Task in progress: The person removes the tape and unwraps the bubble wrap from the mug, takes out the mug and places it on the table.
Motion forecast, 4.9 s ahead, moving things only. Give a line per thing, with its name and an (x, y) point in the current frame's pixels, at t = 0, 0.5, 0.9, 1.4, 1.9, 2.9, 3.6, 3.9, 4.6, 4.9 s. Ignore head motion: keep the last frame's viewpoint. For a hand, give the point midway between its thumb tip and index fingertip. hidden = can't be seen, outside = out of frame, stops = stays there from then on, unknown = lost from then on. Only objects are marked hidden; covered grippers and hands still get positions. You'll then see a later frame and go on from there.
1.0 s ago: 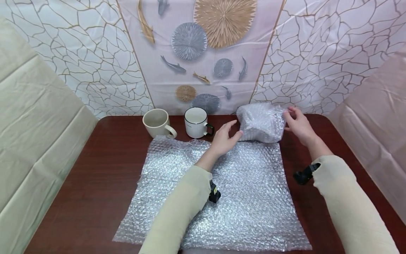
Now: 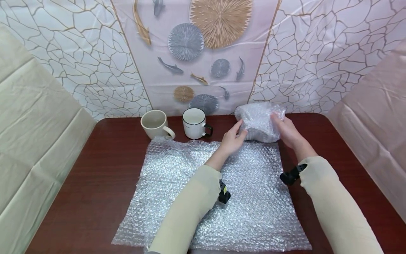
bubble wrap sheet: (259, 122) (258, 121) (260, 114) (257, 114) (248, 122) (217, 152) (211, 168) (212, 170) (213, 173) (213, 174)
left hand: (247, 124) (247, 122) (248, 117) (242, 114) (231, 124) (200, 157) (196, 176) (196, 178) (197, 184) (197, 185)
right hand: (275, 113) (272, 113) (274, 109) (270, 108) (261, 116) (234, 141) (227, 156) (227, 158) (228, 162) (228, 163)

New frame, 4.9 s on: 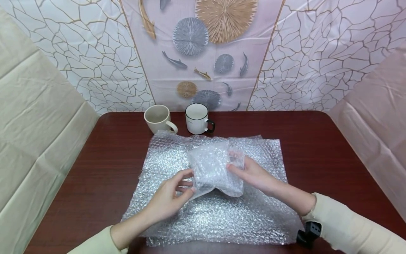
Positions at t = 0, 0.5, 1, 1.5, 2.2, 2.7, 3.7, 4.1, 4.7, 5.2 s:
left hand: (200, 179) (194, 168) (201, 154) (210, 154) (210, 155) (210, 155) (211, 156) (209, 153) (208, 152) (207, 149)
right hand: (231, 158) (236, 146) (227, 147) (221, 158) (221, 164) (225, 162) (224, 161) (219, 171) (229, 180) (235, 198)

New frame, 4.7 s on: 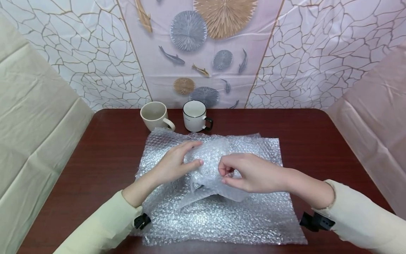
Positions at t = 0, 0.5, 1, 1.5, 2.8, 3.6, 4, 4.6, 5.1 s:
bubble wrap sheet: (213, 173) (211, 173) (212, 174) (216, 178) (228, 184) (230, 178) (229, 177) (231, 181) (231, 185)
left hand: (206, 151) (206, 148) (203, 143) (198, 139) (195, 138) (192, 139) (187, 138) (183, 137) (175, 134)
right hand: (228, 180) (234, 199) (239, 203) (244, 205) (262, 187) (274, 184) (274, 175) (280, 188) (284, 196)

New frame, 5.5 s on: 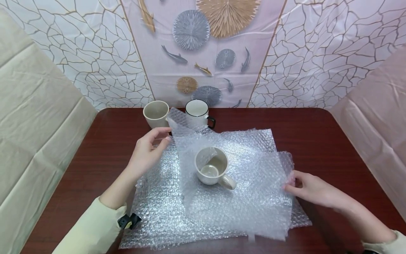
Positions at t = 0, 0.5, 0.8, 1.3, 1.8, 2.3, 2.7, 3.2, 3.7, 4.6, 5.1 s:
bubble wrap sheet: (232, 183) (231, 187) (229, 187) (227, 188) (225, 189) (220, 189) (218, 188) (215, 187) stops
left hand: (175, 134) (197, 147) (211, 156) (213, 159) (193, 161) (171, 162) (160, 164) (156, 168) (164, 177) (167, 185) (167, 186)
right hand: (289, 185) (290, 174) (289, 172) (289, 154) (257, 162) (238, 171) (231, 177) (229, 182) (228, 183) (230, 180) (233, 173)

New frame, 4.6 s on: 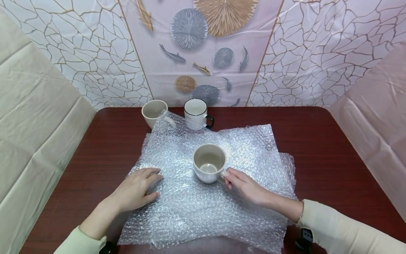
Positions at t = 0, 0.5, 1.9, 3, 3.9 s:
cream ceramic mug: (209, 163) (210, 159) (237, 109) (231, 108) (230, 111)
right hand: (229, 178) (232, 172) (252, 122) (244, 116) (243, 120)

